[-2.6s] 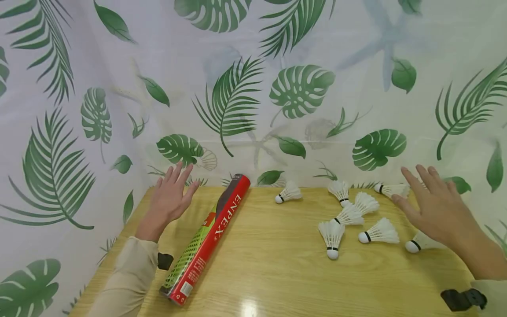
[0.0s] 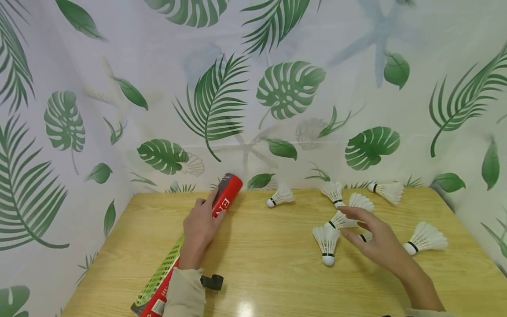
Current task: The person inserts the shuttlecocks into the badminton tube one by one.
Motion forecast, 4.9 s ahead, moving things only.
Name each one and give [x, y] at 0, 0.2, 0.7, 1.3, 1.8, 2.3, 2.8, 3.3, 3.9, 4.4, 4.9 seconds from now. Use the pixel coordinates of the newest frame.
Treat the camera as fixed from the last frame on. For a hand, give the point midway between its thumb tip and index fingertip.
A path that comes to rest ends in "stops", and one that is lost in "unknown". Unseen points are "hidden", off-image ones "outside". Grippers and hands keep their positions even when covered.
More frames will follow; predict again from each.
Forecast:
red badminton tube: [187, 247] [185, 242] [185, 224] [187, 218] [192, 216] [192, 217] [195, 219] [204, 223] [209, 226] [212, 232] [198, 235]
white feather shuttlecock: [326, 244] [326, 244] [326, 244] [326, 244] [324, 247] [324, 243] [324, 228] [339, 201] [348, 184] [349, 181] [334, 181]
left hand: [232, 195] [230, 191] [227, 185] [229, 186] [230, 186] [230, 188] [236, 190] [246, 194] [252, 199] [255, 201] [247, 206]
right hand: [340, 214] [337, 216] [335, 218] [330, 221] [328, 226] [327, 226] [331, 215] [351, 193] [367, 181] [369, 180] [355, 182]

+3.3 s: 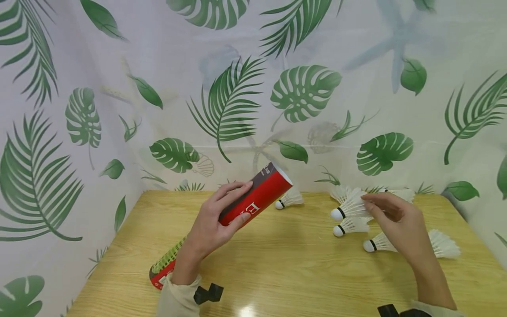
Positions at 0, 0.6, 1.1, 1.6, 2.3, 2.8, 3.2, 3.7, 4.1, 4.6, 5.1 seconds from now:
red badminton tube: [222, 225] [225, 228] [226, 233] [214, 236] [214, 234] [216, 234] [218, 235] [220, 237] [219, 236] [219, 237] [211, 233]
white feather shuttlecock: [351, 205] [362, 189] [362, 186] [347, 186] [322, 185] [304, 192] [295, 195] [291, 194] [290, 193] [290, 196] hidden
left hand: [258, 196] [264, 201] [267, 204] [259, 208] [258, 207] [260, 210] [261, 211] [265, 214] [265, 214] [265, 216] [255, 209]
right hand: [362, 198] [381, 187] [383, 186] [368, 187] [342, 185] [324, 191] [309, 196] [300, 202] [298, 203] [299, 206] [300, 198]

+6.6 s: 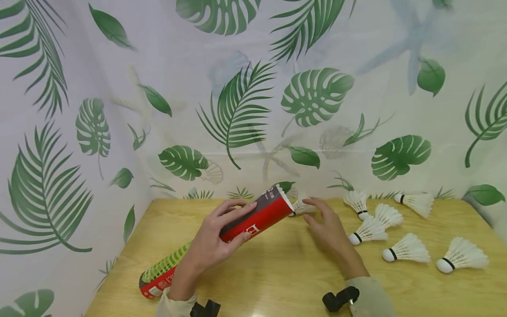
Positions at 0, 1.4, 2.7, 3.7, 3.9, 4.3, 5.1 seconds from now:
red badminton tube: [217, 241] [216, 241] [220, 247] [224, 248] stops
white feather shuttlecock: [302, 206] [309, 207] [316, 195] [301, 198] [301, 199] [302, 199] [300, 206]
left hand: [261, 214] [261, 214] [268, 218] [274, 221] stops
right hand: [308, 204] [320, 201] [331, 194] [310, 204] [309, 205] stops

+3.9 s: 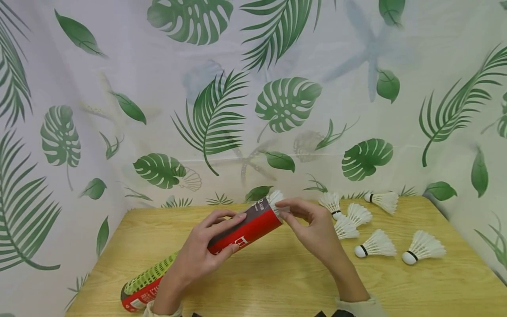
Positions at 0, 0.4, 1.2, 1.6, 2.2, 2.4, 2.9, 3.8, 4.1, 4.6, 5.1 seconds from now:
white feather shuttlecock: [346, 229] [346, 229] [346, 229] [346, 229] [346, 229] [346, 229] [346, 229] [338, 232] [338, 233] [335, 228] [336, 216]
right hand: [284, 207] [282, 208] [281, 209] [281, 210] [305, 204] [319, 207] [341, 212] [342, 222] [341, 223] [338, 218] [339, 210]

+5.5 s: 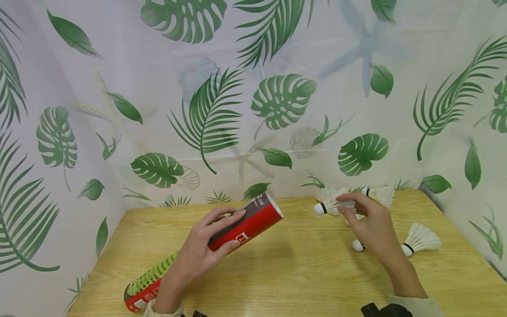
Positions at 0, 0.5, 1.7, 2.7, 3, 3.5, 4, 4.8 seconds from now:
red badminton tube: [204, 252] [207, 253] [212, 256] [215, 256] stops
white feather shuttlecock: [332, 203] [329, 197] [303, 206] [292, 207] [291, 207] [288, 207] [289, 208] hidden
left hand: [251, 222] [254, 222] [262, 228] [265, 231] stops
right hand: [339, 200] [338, 197] [310, 207] [298, 214] stops

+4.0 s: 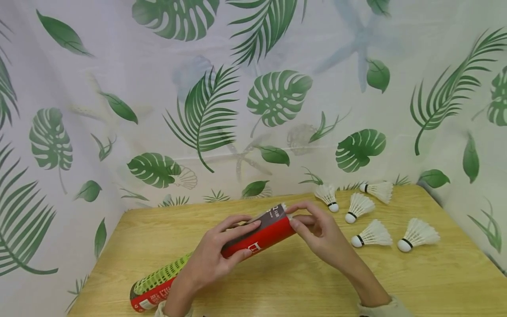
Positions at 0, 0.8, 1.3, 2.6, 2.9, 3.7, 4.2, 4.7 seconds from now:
white feather shuttlecock: [372, 235] [372, 235] [372, 235] [372, 235] [372, 235] [368, 237] [368, 231] [364, 220]
right hand: [294, 213] [294, 215] [308, 207] [367, 208] [370, 215] [365, 224] [364, 218] [365, 209]

